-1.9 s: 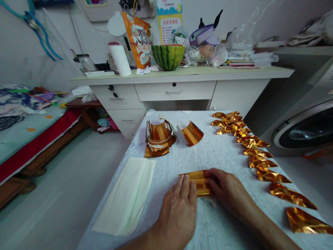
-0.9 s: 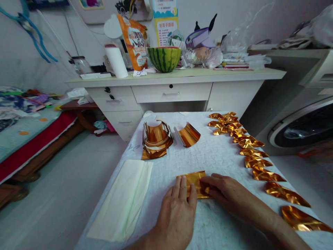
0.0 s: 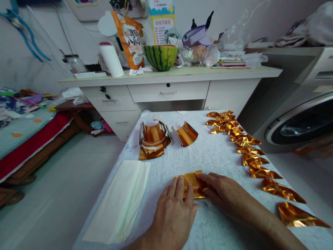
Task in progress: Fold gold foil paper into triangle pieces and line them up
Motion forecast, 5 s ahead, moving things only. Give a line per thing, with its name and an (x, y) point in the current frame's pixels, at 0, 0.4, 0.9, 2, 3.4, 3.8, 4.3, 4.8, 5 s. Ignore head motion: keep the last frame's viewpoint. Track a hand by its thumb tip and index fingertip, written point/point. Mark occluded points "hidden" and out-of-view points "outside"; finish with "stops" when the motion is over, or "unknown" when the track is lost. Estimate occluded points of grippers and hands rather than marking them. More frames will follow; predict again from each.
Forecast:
gold foil paper sheet: (191, 183) (191, 186) (191, 186) (194, 187) (197, 188) (198, 189) (198, 189) (196, 186) (196, 185)
left hand: (191, 202)/(190, 186) (184, 181)/(186, 184) (182, 182)/(181, 177) (183, 183)/(187, 179) (187, 179)/(190, 183) (187, 178)/(190, 182) (187, 179)/(190, 182) (183, 176)/(187, 180) (182, 176)/(186, 179)
right hand: (205, 188)/(195, 180) (205, 189)/(196, 181) (203, 184)/(195, 180) (204, 177)/(200, 168) (204, 176)/(206, 181) (205, 174)/(206, 180) (205, 174)/(205, 179) (204, 173)/(204, 178) (204, 173)/(204, 177)

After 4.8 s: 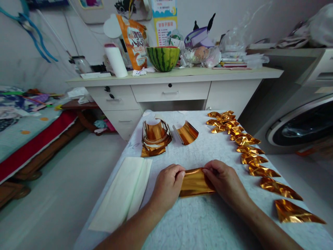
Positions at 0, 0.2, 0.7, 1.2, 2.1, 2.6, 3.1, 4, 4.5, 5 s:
left hand: (183, 172)/(187, 176) (182, 172)/(186, 175) (182, 173)/(186, 173) (188, 183)/(191, 182) (187, 196)/(191, 183) (188, 189)/(195, 181) (194, 193)/(201, 192) (190, 200)/(198, 191) (189, 208)/(194, 198) (185, 212)/(189, 200)
right hand: (204, 170)/(204, 175) (204, 170)/(203, 174) (203, 171)/(204, 170) (203, 171)/(200, 176) (192, 190)/(199, 178) (200, 182)/(199, 178) (208, 179)/(198, 178) (204, 183)/(198, 176) (196, 190)/(198, 177) (208, 187)/(200, 170)

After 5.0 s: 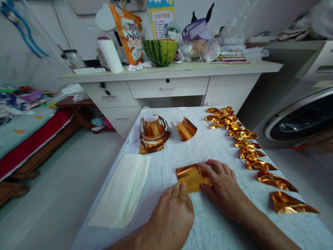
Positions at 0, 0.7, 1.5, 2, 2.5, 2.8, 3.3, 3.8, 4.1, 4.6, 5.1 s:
left hand: (184, 206)/(188, 195) (188, 195)/(188, 194) (190, 194)/(189, 194) (179, 190)/(181, 190) (192, 200)/(189, 189) (189, 190)/(191, 192) (186, 186)/(189, 189) (184, 181)/(186, 187) (184, 180)/(184, 184) (183, 179)/(183, 183) (183, 180)/(182, 182)
right hand: (206, 182)/(199, 166) (214, 176)/(209, 165) (199, 189)/(194, 189) (202, 189)/(195, 187) (203, 188)/(195, 186) (203, 187)/(195, 186) (203, 181)/(201, 186) (205, 176)/(203, 182) (205, 175)/(205, 180) (206, 175)/(207, 179) (206, 174)/(208, 179)

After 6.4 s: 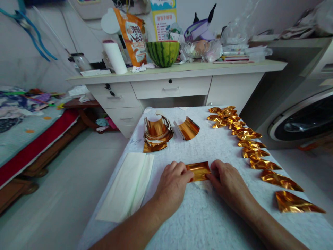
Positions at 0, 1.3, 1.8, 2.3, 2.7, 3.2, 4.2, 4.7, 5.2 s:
left hand: (189, 179)/(191, 181) (184, 179)/(185, 177) (180, 180)/(184, 176) (180, 180)/(184, 176) (180, 180)/(184, 177) (181, 180)/(187, 182) (177, 196)/(183, 188) (186, 178)/(179, 154) (187, 180)/(189, 179)
right hand: (209, 173)/(211, 174) (193, 175)/(200, 172) (192, 177)/(200, 171) (206, 174)/(208, 165) (213, 173)/(212, 165) (206, 175)/(204, 178) (201, 178)/(200, 181) (205, 177)/(208, 179) (211, 178)/(206, 161)

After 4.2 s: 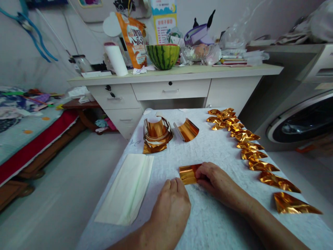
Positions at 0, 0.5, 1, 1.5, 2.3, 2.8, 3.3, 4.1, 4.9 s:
gold foil paper sheet: (193, 174) (193, 174) (198, 175) (195, 171) (195, 177) (192, 175) (197, 165) (193, 169) (184, 171)
left hand: (176, 197)/(183, 189) (185, 180)/(179, 155) (187, 182)/(189, 180) (186, 172)/(185, 175) (187, 168)/(190, 163) (186, 167)/(189, 162) unknown
right hand: (201, 179)/(200, 182) (204, 179)/(207, 181) (210, 180)/(205, 163) (206, 171)/(204, 175) (205, 168)/(207, 172) (209, 164)/(211, 164) (210, 160)/(211, 158) (202, 169)/(196, 164) (206, 168)/(199, 162)

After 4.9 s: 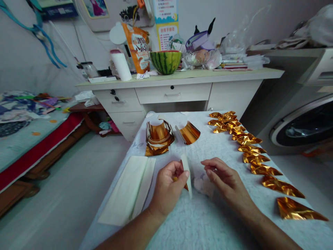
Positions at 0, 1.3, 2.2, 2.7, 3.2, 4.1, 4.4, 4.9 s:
gold foil paper sheet: (185, 174) (199, 181) (201, 183) (202, 184) (202, 184) (198, 176) stops
left hand: (189, 172)/(186, 176) (183, 179)/(187, 170) (191, 187)/(201, 185) (192, 189)/(202, 185) (196, 190)/(202, 186) (196, 191)/(197, 189) (191, 183)/(193, 188) (189, 184)/(190, 185)
right hand: (207, 171)/(200, 164) (209, 172)/(207, 167) (214, 176)/(215, 179) (224, 189)/(214, 185) (221, 196)/(207, 195) (213, 183)/(213, 192) (211, 180)/(210, 186) (208, 178)/(211, 182)

